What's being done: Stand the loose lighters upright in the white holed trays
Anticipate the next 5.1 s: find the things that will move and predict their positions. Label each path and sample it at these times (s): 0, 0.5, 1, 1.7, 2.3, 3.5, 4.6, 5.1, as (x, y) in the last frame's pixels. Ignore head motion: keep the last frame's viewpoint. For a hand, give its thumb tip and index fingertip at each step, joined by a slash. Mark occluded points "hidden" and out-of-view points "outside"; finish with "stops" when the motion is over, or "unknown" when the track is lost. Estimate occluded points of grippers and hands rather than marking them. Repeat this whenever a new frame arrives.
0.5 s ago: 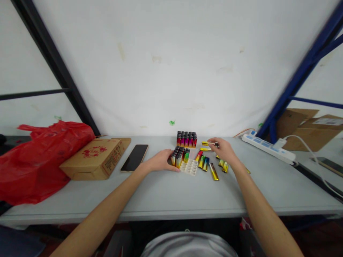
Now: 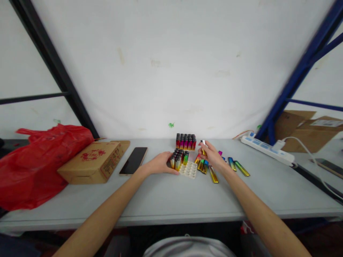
silver and yellow lighter: (204, 148) (198, 153) (195, 152) (185, 160) stops
magenta and yellow lighter: (220, 153) (220, 153) (220, 153) (220, 153) hidden (216, 147) (198, 154) (194, 155)
right hand: (200, 143)/(199, 146) (193, 149)/(201, 158) (191, 151)/(193, 157) (183, 162)/(189, 166) (213, 149)/(211, 147) (213, 144)/(215, 141) (191, 150)/(196, 159) (188, 155)/(194, 161)

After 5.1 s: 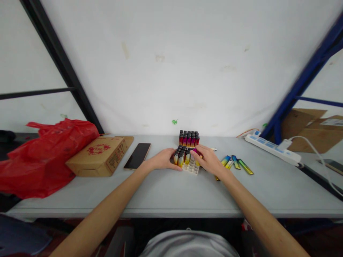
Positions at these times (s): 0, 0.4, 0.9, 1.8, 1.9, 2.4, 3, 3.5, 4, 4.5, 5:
magenta and yellow lighter: (197, 152) (190, 158) (187, 158) stops
blue and yellow lighter: (236, 162) (236, 162) (236, 162) (236, 162) (236, 162) (236, 162) (236, 162) (209, 140) (199, 145) (200, 148) (201, 149)
right hand: (191, 152)/(197, 158) (186, 156)/(193, 163) (184, 162)/(191, 165) (215, 143)/(216, 147) (217, 141)/(218, 146) (234, 146)/(234, 148) (232, 166)/(233, 154) (206, 144)/(208, 132) (193, 145)/(196, 150) (193, 145)/(197, 154) (195, 145)/(200, 155)

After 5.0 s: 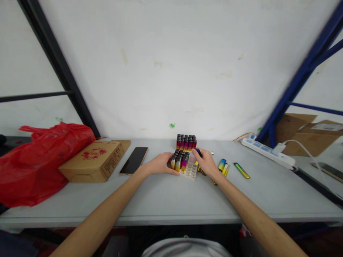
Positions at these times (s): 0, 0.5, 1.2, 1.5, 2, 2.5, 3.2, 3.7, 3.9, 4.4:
blue and yellow lighter: (199, 153) (200, 152) (190, 162) (186, 164) (183, 166) stops
silver and yellow lighter: (206, 153) (206, 153) (206, 153) (206, 153) (206, 153) (206, 153) (207, 147) (198, 155) stops
right hand: (193, 149)/(198, 159) (193, 149)/(196, 157) (187, 162)/(195, 168) (182, 169)/(189, 170) (200, 150)/(204, 158) (209, 154)/(209, 154) (204, 142)/(203, 144) (193, 150)/(202, 161) (193, 152)/(201, 161) (193, 151)/(195, 157)

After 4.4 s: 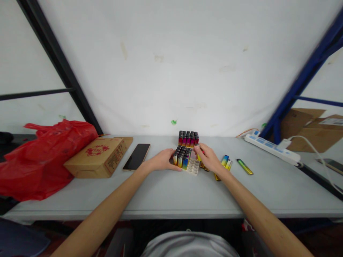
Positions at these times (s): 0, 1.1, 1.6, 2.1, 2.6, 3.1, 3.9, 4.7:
green and yellow lighter: (245, 166) (245, 166) (245, 166) (216, 141) (202, 151) (204, 148) (194, 157) (193, 157)
right hand: (195, 147)/(198, 154) (192, 156)/(195, 158) (244, 164)/(245, 162) (210, 137)/(210, 141) (196, 146)/(201, 157) (199, 145)/(201, 152) (192, 157)/(197, 161) (200, 148)/(205, 158)

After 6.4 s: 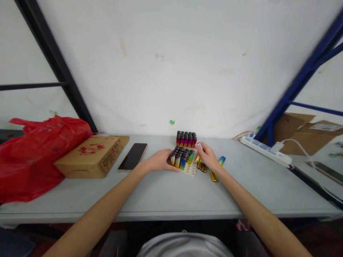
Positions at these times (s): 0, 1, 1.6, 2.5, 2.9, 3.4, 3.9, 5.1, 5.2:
silver and yellow lighter: hidden (201, 149) (197, 154) (190, 161) stops
blue and yellow lighter: (221, 161) (221, 161) (221, 161) (221, 161) (221, 161) (221, 161) (221, 161) (210, 147) (209, 149)

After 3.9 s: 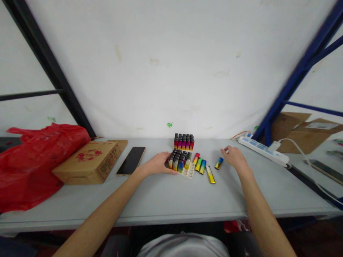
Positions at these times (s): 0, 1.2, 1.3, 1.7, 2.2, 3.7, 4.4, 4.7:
blue and yellow lighter: (219, 163) (206, 150) (204, 152) (205, 151) (198, 154) (187, 165) stops
silver and yellow lighter: (210, 174) (210, 174) (210, 174) (210, 174) (210, 174) (210, 174) (215, 159) (208, 149)
right hand: (222, 149)/(224, 152) (195, 145)/(203, 157) (195, 147)/(203, 159) (196, 147)/(202, 157) (192, 154)/(199, 161) (203, 160)/(204, 162) (211, 157)/(212, 159) (202, 148)/(202, 150)

